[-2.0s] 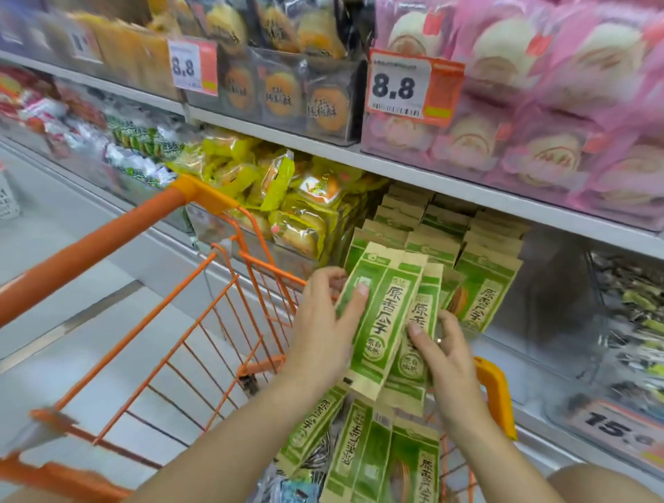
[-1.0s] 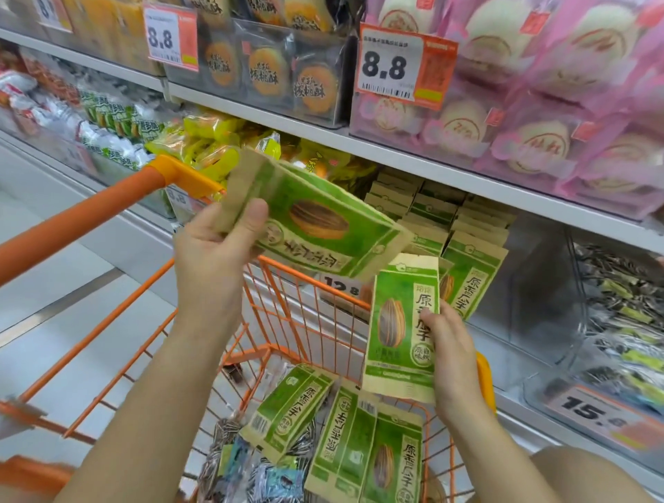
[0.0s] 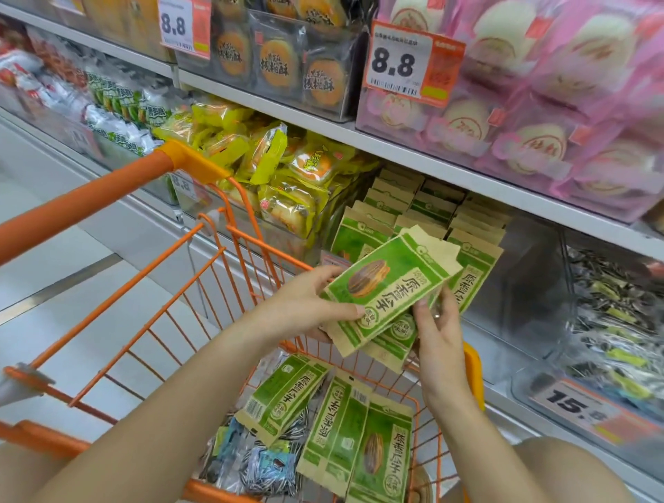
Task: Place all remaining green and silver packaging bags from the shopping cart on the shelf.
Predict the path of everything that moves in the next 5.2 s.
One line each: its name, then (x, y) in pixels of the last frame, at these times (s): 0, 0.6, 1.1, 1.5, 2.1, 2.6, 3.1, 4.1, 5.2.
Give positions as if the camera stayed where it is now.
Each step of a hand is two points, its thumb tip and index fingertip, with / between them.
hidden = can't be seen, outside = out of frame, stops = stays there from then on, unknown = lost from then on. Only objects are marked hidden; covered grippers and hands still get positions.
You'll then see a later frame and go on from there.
green sunflower seed bag: (389, 287) (464, 293) (537, 263) (476, 279) (454, 291) (461, 290) stops
green sunflower seed bag: (399, 337) (428, 260) (505, 227) hidden hidden hidden hidden hidden hidden
green sunflower seed bag: (282, 397) (282, 397) (282, 397) (282, 397) (282, 397) (282, 397) (267, 394) (344, 289) (419, 294)
left hand: (365, 309)/(362, 277) (393, 273)/(386, 245) (388, 303)/(374, 258) (376, 316)/(374, 259) (365, 316)/(374, 257) (334, 311)/(346, 303) (264, 346)/(260, 339) (304, 320)/(306, 310) (350, 407)/(334, 390)
right hand: (413, 288)/(425, 267) (453, 289)/(458, 273) (505, 289)/(545, 250) (459, 299)/(481, 263) (468, 290)/(477, 300) (364, 381)/(361, 351) (301, 426)/(260, 370) (351, 292)/(361, 273) (402, 284)/(416, 275)

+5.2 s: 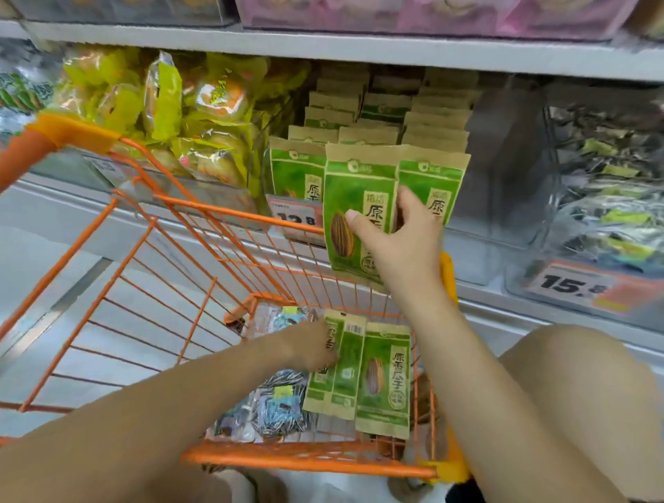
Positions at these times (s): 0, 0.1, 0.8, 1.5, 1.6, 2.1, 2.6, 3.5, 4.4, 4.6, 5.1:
green sunflower seed bag: (360, 213) (362, 211) (362, 223) (322, 296) (331, 307) (304, 319) (305, 369) hidden hidden hidden hidden
green sunflower seed bag: (337, 365) (336, 363) (285, 349) (256, 227) (261, 243) (268, 242) (297, 284) (534, 239) (489, 171) (488, 150) (489, 137)
left hand: (343, 344)/(328, 331) (342, 352)/(326, 340) (307, 328)/(303, 325) (225, 233)/(242, 206) (248, 249)/(280, 236) (235, 221)/(230, 189) (284, 269)/(305, 259) (504, 187)/(498, 153) (435, 229)/(422, 189) (435, 229)/(422, 188) (434, 231)/(428, 192)
right hand: (347, 207)/(361, 192) (349, 204)/(363, 190) (366, 194)/(362, 191) (332, 237)/(312, 250) (340, 227)/(315, 232) (311, 253)/(305, 241) (329, 235)/(304, 241) (551, 235)/(544, 192) (491, 165)/(519, 144) (495, 142)/(534, 107) (531, 88)/(533, 78)

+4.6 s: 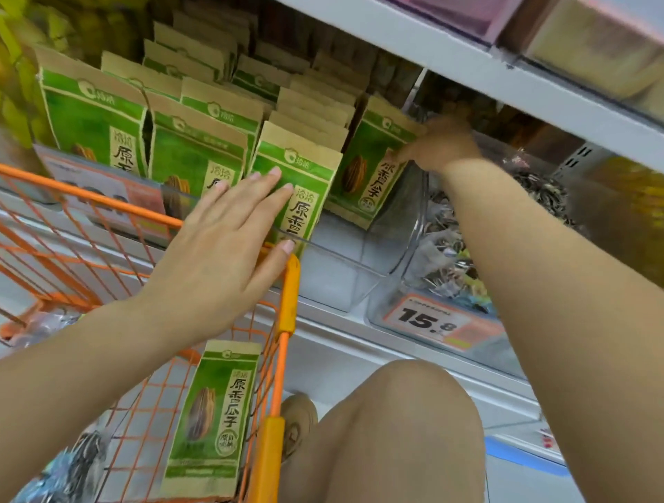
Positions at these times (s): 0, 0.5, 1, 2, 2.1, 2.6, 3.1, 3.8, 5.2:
green sunflower seed bag: (371, 163) (376, 150) (354, 208) stops
silver seed bag with blue label: (53, 409) (53, 409) (53, 409) (53, 409) (47, 410) (107, 351) (148, 333) (134, 317) (145, 183)
silver seed bag with blue label: (67, 475) (67, 475) (67, 475) (67, 475) (67, 475) (67, 475) (52, 498) outside (3, 178)
left hand: (292, 240)/(287, 186) (290, 242)/(294, 192) (282, 232)/(294, 184) outside outside outside outside/(106, 435) outside outside/(17, 210)
right hand: (378, 155)/(418, 130) (417, 108)/(420, 101) (341, 155)/(345, 145) (37, 432)/(55, 360) (36, 440)/(77, 388) (56, 361)/(101, 335) (115, 345)/(157, 303) (77, 301)/(97, 261) (102, 191)/(188, 148)

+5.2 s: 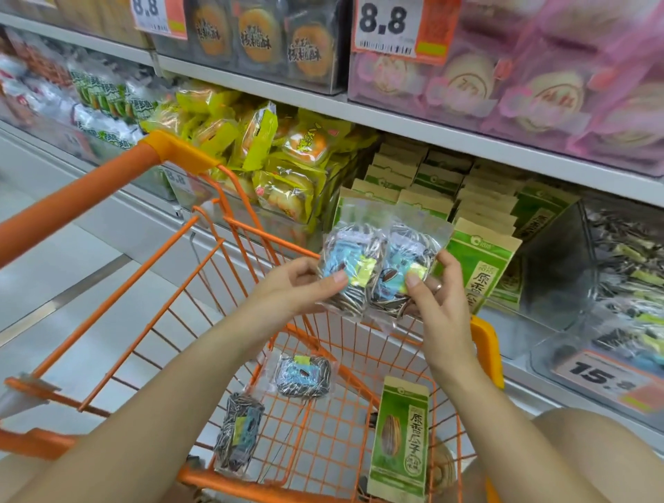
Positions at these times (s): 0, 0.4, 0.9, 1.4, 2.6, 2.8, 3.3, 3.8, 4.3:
silver seed bag with blue label: (351, 261) (412, 250) (565, 265) outside outside outside outside stops
left hand: (346, 279)/(342, 275) (426, 271)/(416, 226) (532, 306)/(551, 294) (593, 333)/(544, 288) (596, 329)/(551, 295) (596, 328)/(552, 295) (575, 347)/(584, 282) (305, 385)/(305, 344) (309, 376)/(299, 359)
right hand: (399, 269)/(430, 242) (440, 247)/(446, 217) (578, 299)/(599, 247) outside outside outside outside (376, 376)/(363, 368) (391, 406)/(363, 387)

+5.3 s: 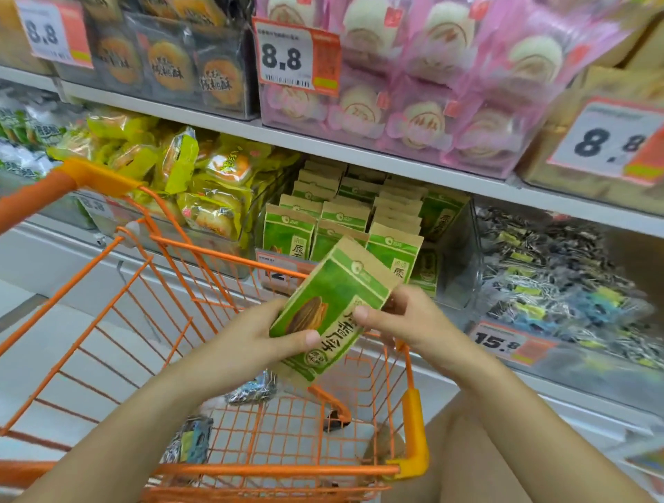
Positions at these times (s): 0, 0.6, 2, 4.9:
green sunflower seed bag: (330, 309) (558, 247) (434, 243) hidden
left hand: (327, 334)/(325, 313) (385, 294)/(369, 253) (353, 318)/(360, 266) unknown
right hand: (345, 315)/(348, 303) (559, 264)/(568, 251) (454, 236)/(463, 226) unknown

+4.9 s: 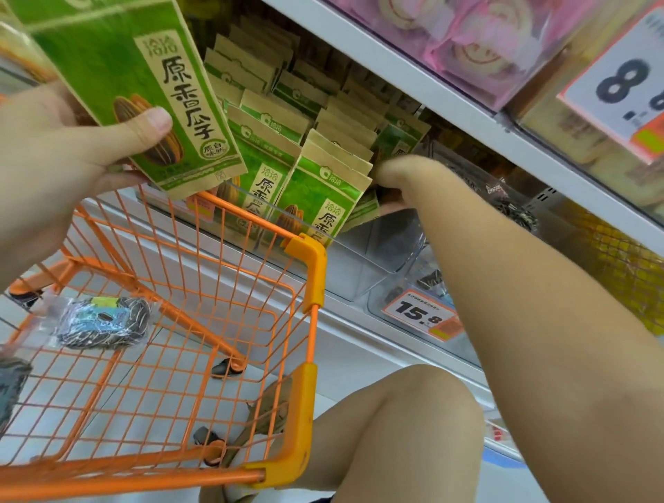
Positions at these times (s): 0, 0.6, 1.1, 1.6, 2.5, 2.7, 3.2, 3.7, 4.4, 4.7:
green sunflower seed bag: hidden (398, 180) (379, 199) (391, 247) hidden hidden hidden hidden (402, 150) (402, 150)
green sunflower seed bag: hidden hidden (257, 128) (438, 187) (422, 201) (400, 208) (389, 165) (388, 166) (377, 203) (377, 203)

